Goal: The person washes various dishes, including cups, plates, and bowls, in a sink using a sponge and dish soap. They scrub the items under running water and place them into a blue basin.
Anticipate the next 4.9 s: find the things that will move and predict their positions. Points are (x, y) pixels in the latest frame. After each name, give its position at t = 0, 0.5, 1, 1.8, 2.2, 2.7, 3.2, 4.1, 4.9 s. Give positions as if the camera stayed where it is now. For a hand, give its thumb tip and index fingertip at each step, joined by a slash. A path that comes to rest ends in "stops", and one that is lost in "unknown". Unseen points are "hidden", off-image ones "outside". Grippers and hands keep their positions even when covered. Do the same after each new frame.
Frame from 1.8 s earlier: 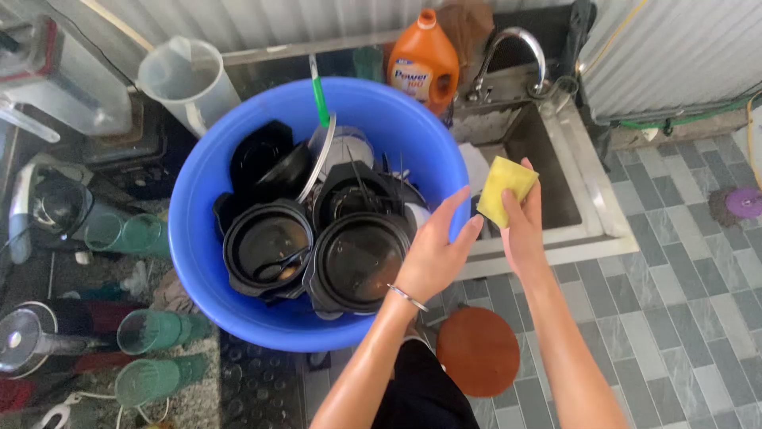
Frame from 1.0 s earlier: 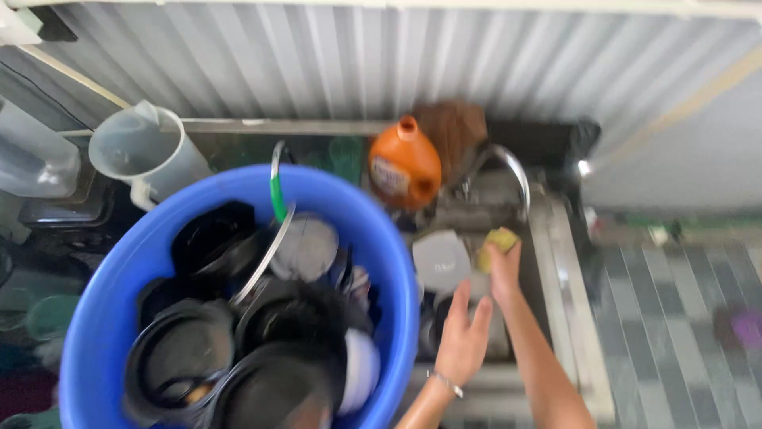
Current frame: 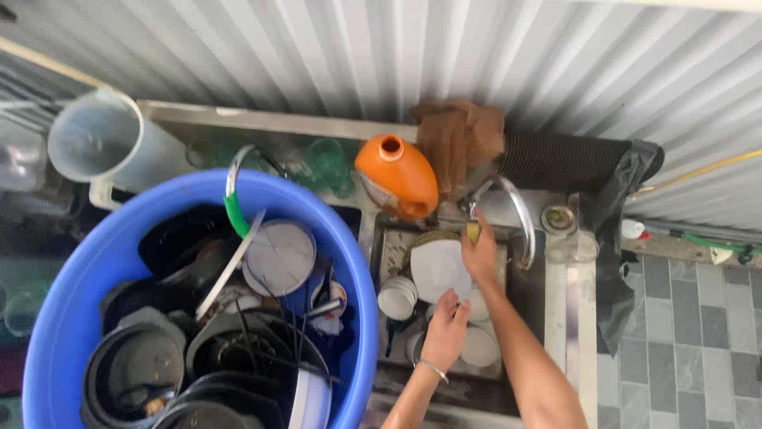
yellow and green sponge: (473, 231) (456, 253) (504, 265) (494, 296) (489, 309) (494, 353) (507, 324) (437, 238) (510, 292)
small white bowl: (479, 347) (479, 347) (479, 347) (479, 347) (479, 347) (479, 347) (480, 316) (473, 302) (458, 293)
left hand: (465, 304)/(453, 291) (466, 297)/(456, 283) (494, 289)/(491, 282) (438, 322)/(436, 323) (449, 337)/(445, 337) (453, 333)/(452, 335) (477, 315)/(460, 297) (464, 304)/(461, 280) (449, 302)/(444, 273)
right hand: (464, 232)/(478, 210) (449, 254)/(452, 237) (542, 258)/(513, 238) (514, 285)/(512, 293) (495, 298)/(506, 289) (496, 335)/(503, 326) (497, 315)/(511, 306) (437, 235)/(428, 217) (509, 277)/(517, 269)

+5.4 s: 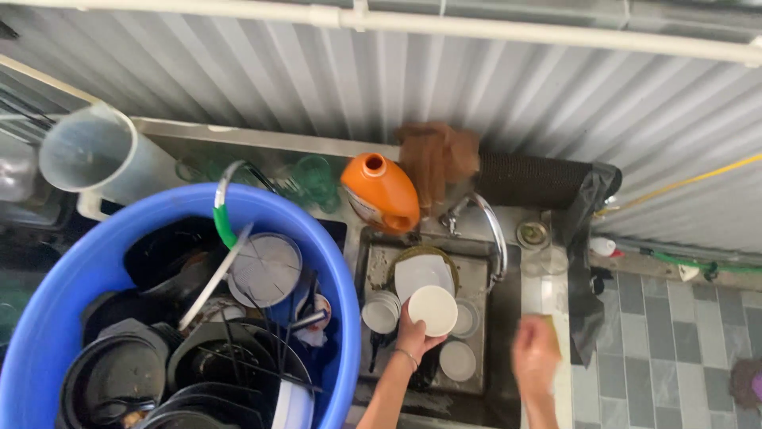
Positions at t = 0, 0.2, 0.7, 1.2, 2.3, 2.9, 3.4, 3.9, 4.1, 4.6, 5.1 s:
yellow and green sponge: (547, 335) (555, 364) (555, 364) (555, 364) (555, 364) (555, 364) (555, 364) (555, 364) (555, 364) (527, 376) (418, 348)
small white bowl: (432, 311) (426, 316) (412, 324) (422, 359) (450, 370) (425, 357) (425, 356) (424, 355) (422, 339) (423, 327) (413, 332)
orange dish soap bottle: (380, 192) (380, 192) (398, 214) (490, 352) outside (516, 364) (384, 230) (383, 218) (369, 217) stops
left hand: (425, 327)/(417, 297) (419, 336)/(409, 305) (404, 350)/(390, 320) (411, 390)/(401, 353) (436, 407)/(431, 368) (413, 387)/(404, 350) unknown
right hand: (521, 326)/(526, 320) (438, 302)/(443, 280) (392, 248)/(411, 223) (482, 395)/(506, 358) outside (587, 355)/(566, 360) (433, 216)/(420, 235) (436, 214)/(427, 218) (442, 267)/(444, 253) (518, 385)/(530, 358) (421, 361)/(421, 347)

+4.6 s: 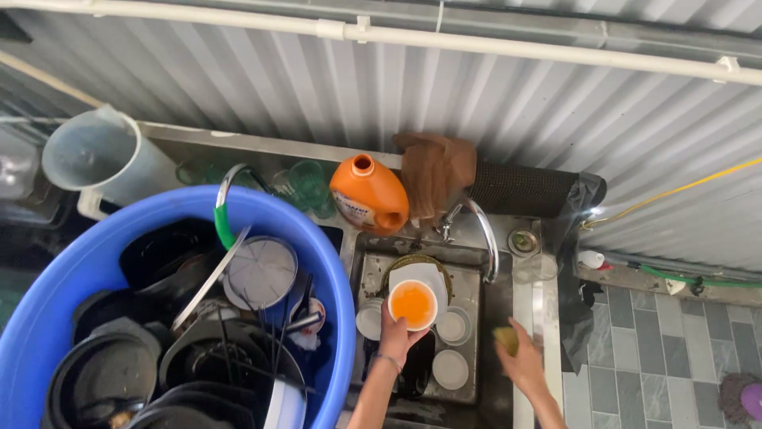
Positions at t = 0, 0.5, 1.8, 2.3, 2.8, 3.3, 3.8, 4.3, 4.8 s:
yellow and green sponge: (507, 340) (407, 306) (441, 313) (427, 315) (425, 305) (414, 316) (440, 324) (466, 311) (440, 327)
small white bowl: (412, 305) (402, 314) (418, 323) (419, 334) (417, 333) (416, 323) (429, 323) (430, 327) (449, 325)
left hand: (407, 320)/(399, 295) (397, 314)/(395, 302) (402, 314)/(405, 302) (406, 321)/(410, 308) (404, 322)/(406, 310) (401, 315)/(402, 301) (414, 309)/(416, 299) (428, 341)/(421, 312) (419, 315)/(430, 311)
right hand: (499, 349)/(510, 324) (410, 320)/(410, 307) (434, 315)/(442, 312) (417, 303)/(413, 292) (421, 320)/(432, 290) (416, 357)/(408, 321) (433, 323)/(439, 316) (446, 313)/(449, 298) (434, 342)/(441, 321)

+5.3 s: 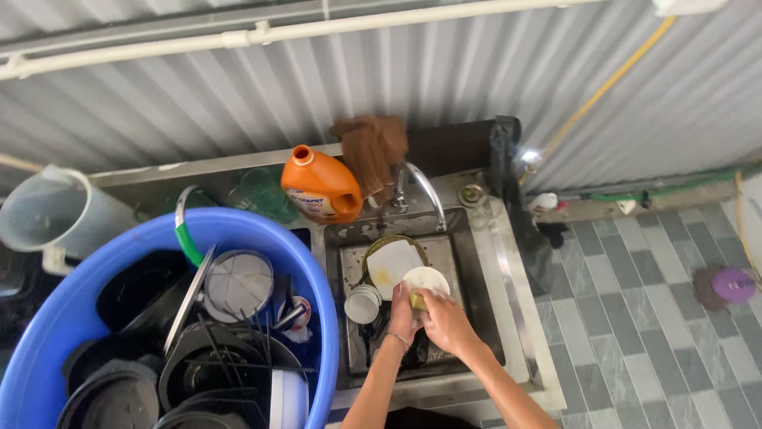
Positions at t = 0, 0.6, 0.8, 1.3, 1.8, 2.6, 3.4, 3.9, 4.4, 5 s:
yellow and green sponge: (418, 299) (459, 291) (469, 271) (454, 235) (449, 215) (440, 202) (457, 246) (446, 240) (451, 247) (451, 265)
small white bowl: (426, 287) (444, 296) (454, 282) (453, 241) (447, 211) (436, 198) (456, 178) stops
black pot with side handles: outside outside outside outside outside outside outside outside (281, 402) (313, 346)
left hand: (403, 284)/(411, 281) (445, 311)/(439, 285) (452, 294)/(446, 272) (449, 261)/(440, 241) (431, 207)/(428, 211) (420, 210)/(429, 205) (444, 241)/(438, 231) (347, 273)/(347, 277) (318, 355)/(320, 355) (283, 317)/(301, 279)
right hand: (424, 315)/(419, 291) (469, 300)/(469, 286) (457, 309)/(461, 276) (452, 261)/(451, 232) (444, 214)/(445, 214) (435, 205)/(440, 208) (460, 240)/(454, 239) (452, 235)/(444, 228) (456, 242)/(448, 237) (457, 259)/(447, 254)

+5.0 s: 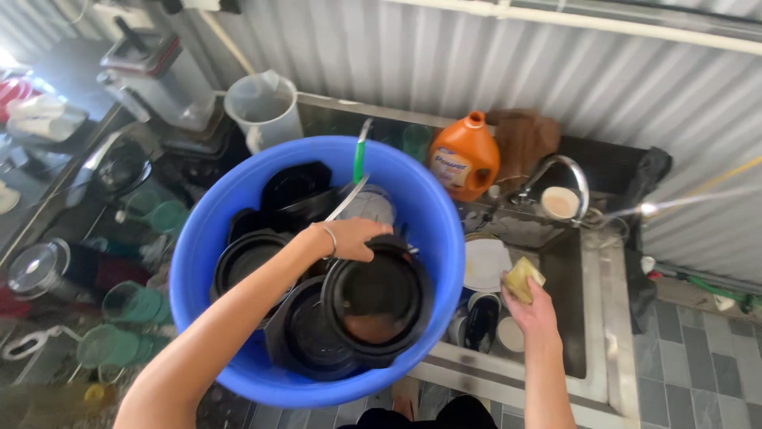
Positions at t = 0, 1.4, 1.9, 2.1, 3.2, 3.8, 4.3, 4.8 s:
yellow and green sponge: (523, 280) (547, 287) (511, 282) (489, 284) (499, 270) (493, 280) (498, 274) (539, 290)
black pot with side handles: (377, 298) hidden (482, 295) (502, 288) (527, 280) (530, 265) (539, 270) (532, 265)
left hand: (369, 258)/(393, 232) (470, 306)/(482, 294) (461, 315)/(456, 302) (471, 309)/(461, 290) (492, 302)/(476, 273) (488, 296)/(474, 251) (493, 289)/(486, 249) (496, 285)/(487, 249)
right hand: (532, 276)/(522, 270) (555, 285)/(546, 281) (520, 297)/(517, 279) (510, 301)/(493, 288) (513, 282)/(495, 267) (498, 286)/(495, 272) (494, 279)/(496, 264) (538, 309)/(524, 295)

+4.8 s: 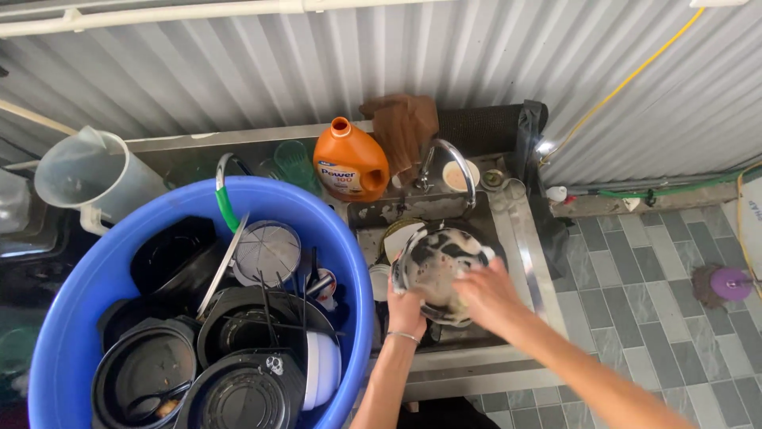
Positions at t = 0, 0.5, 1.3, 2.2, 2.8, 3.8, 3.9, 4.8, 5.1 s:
yellow and green sponge: (467, 281) (457, 261) (444, 231) (464, 252) (427, 274) (470, 235) (456, 250) (495, 227) (460, 234)
black pot with side handles: (445, 274) (466, 278) (450, 275) (447, 265) (445, 268) (439, 281) (440, 280) (457, 256) (454, 263)
left hand: (426, 290)/(408, 254) (445, 280)/(425, 245) (433, 289)/(408, 249) (433, 270)/(408, 245) (416, 268)/(396, 256) (412, 288)/(402, 252) (421, 284)/(413, 249) (423, 257)/(423, 235) (425, 258)/(432, 232)
right hand: (471, 301)/(455, 291) (462, 271)/(449, 264) (452, 247)/(439, 236) (471, 273)/(457, 264) (444, 281)/(425, 277) (483, 245)/(480, 227) (457, 257)/(454, 240) (487, 244)/(486, 222) (475, 244)/(469, 221)

